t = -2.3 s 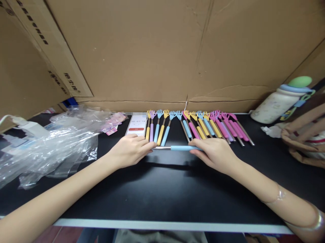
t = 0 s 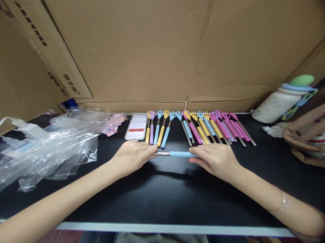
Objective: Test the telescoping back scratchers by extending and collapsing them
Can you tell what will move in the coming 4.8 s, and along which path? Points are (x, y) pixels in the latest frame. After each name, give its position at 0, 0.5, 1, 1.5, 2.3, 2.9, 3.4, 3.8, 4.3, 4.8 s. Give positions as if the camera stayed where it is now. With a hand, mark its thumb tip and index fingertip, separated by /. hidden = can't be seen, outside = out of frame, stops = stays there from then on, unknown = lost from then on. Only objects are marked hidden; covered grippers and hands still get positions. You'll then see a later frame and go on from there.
left hand: (156, 152)/(150, 154) (157, 154)/(151, 156) (157, 154)/(153, 152) (156, 151)/(153, 151) (157, 152)/(153, 151) (157, 152)/(156, 151) (157, 153)/(157, 150) (158, 154)/(160, 150) (159, 154)/(163, 150) (158, 155)/(160, 153)
right hand: (190, 157)/(193, 154) (191, 158)/(195, 155) (191, 158)/(193, 152) (192, 155)/(192, 150) (191, 154)/(192, 150) (190, 154)/(189, 150) (189, 155)/(188, 151) (188, 155)/(186, 150) (187, 156)/(185, 150) (185, 157)/(185, 156)

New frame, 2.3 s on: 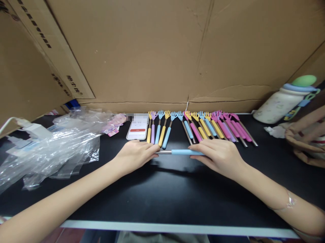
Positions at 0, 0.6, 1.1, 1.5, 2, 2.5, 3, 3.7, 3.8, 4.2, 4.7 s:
light blue telescoping back scratcher: (173, 152) (173, 152) (173, 152) (173, 152) (172, 153) (171, 155) (170, 157) (171, 157) (171, 156) (174, 146) (177, 142)
left hand: (158, 152)/(154, 151) (158, 152)/(157, 151) (158, 153)/(159, 150) (159, 154)/(161, 150) (160, 154)/(164, 150) (159, 155)/(161, 153) (159, 158)/(161, 157) (160, 157)/(165, 154) (160, 157)/(165, 153) (153, 145)/(153, 141) (150, 141)/(146, 135)
right hand: (192, 154)/(193, 150) (191, 154)/(190, 150) (190, 155)/(189, 152) (189, 155)/(187, 150) (188, 156)/(186, 150) (186, 157)/(186, 156) (186, 160)/(186, 159) (186, 159)/(184, 155) (186, 159)/(184, 154) (192, 149)/(191, 146) (194, 145)/(195, 141)

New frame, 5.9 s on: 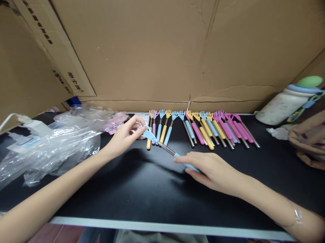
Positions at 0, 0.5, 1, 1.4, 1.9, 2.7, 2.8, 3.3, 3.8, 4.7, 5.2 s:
light blue telescoping back scratcher: (174, 155) (170, 158) (175, 148) (185, 137) (187, 140) (182, 144) stops
left hand: (146, 128)/(143, 128) (147, 128)/(148, 128) (148, 138)/(146, 139) (149, 141)/(149, 144) (153, 148)/(157, 150) (162, 161)/(167, 161) (161, 161)/(167, 162) (162, 162)/(167, 169) stops
right hand: (190, 169)/(175, 163) (190, 196)/(180, 176) (197, 166)/(185, 163) (201, 148)/(194, 146) (194, 159)/(189, 147) (187, 177)/(181, 163) (187, 176)/(181, 164) stops

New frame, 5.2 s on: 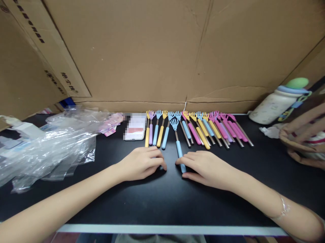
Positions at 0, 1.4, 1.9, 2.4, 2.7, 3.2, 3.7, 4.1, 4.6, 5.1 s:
light blue telescoping back scratcher: (178, 144) (183, 148) (170, 147) (170, 151) (174, 163) (175, 145) (176, 131) (180, 121) (182, 122) (179, 123)
left hand: (158, 163)/(164, 168) (159, 165)/(164, 168) (159, 161)/(164, 162) (155, 149)/(159, 146) (164, 163)/(166, 159) (154, 145)/(152, 143) (142, 135)/(138, 130) (130, 124)/(127, 122) (120, 122)/(118, 120) (115, 125)/(115, 125)
right hand: (184, 174)/(179, 166) (189, 162)/(188, 159) (189, 155)/(186, 152) (189, 154)/(183, 150) (183, 164)/(173, 158) (197, 146)/(190, 142) (214, 133)/(205, 128) (233, 122)/(223, 117) (245, 124)/(237, 122) (240, 125)/(233, 123)

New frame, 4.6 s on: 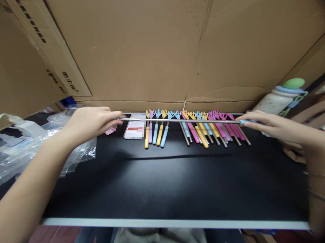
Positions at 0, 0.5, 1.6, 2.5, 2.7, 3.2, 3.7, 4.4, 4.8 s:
light blue telescoping back scratcher: (181, 121) (178, 122) (174, 114) (173, 145) (173, 146) (175, 137) (178, 109) (183, 105) (183, 106)
left hand: (121, 120)/(118, 118) (116, 123)/(115, 123) (111, 115)/(111, 114) (154, 147)/(152, 145) (156, 147)/(153, 146) (146, 138)/(142, 136) (100, 108)/(100, 110) (82, 104)/(81, 106) (95, 106)/(92, 104)
right hand: (242, 123)/(234, 121) (237, 124)/(231, 122) (238, 117)/(238, 116) (188, 145)/(186, 144) (187, 149)/(184, 146) (200, 137)/(198, 136) (243, 110)/(241, 107) (271, 108)/(275, 105) (261, 109)/(265, 107)

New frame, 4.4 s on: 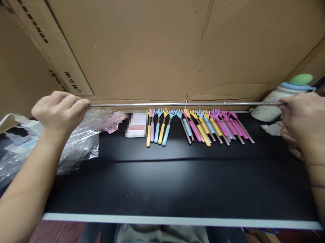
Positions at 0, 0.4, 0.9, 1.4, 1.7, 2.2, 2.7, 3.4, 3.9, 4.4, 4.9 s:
light blue telescoping back scratcher: (185, 104) (185, 105) (174, 107) (176, 124) (179, 135) (180, 152) (177, 143) (186, 108) (185, 108) (186, 110) (184, 112)
left hand: (85, 104)/(85, 106) (98, 106)/(95, 103) (94, 103)/(92, 101) (133, 123)/(133, 120) (146, 135)/(144, 134) (163, 153)/(159, 151) (156, 143)/(149, 141) (111, 112)/(106, 111) (99, 108)/(95, 108) stops
right hand: (278, 105)/(282, 103) (267, 107)/(271, 105) (248, 113)/(250, 109) (213, 128)/(213, 125) (207, 134)/(205, 132) (187, 153)/(185, 149) (193, 144)/(195, 141) (256, 108)/(260, 105) (267, 107)/(273, 104) (264, 115)/(274, 115) (266, 116)/(275, 115)

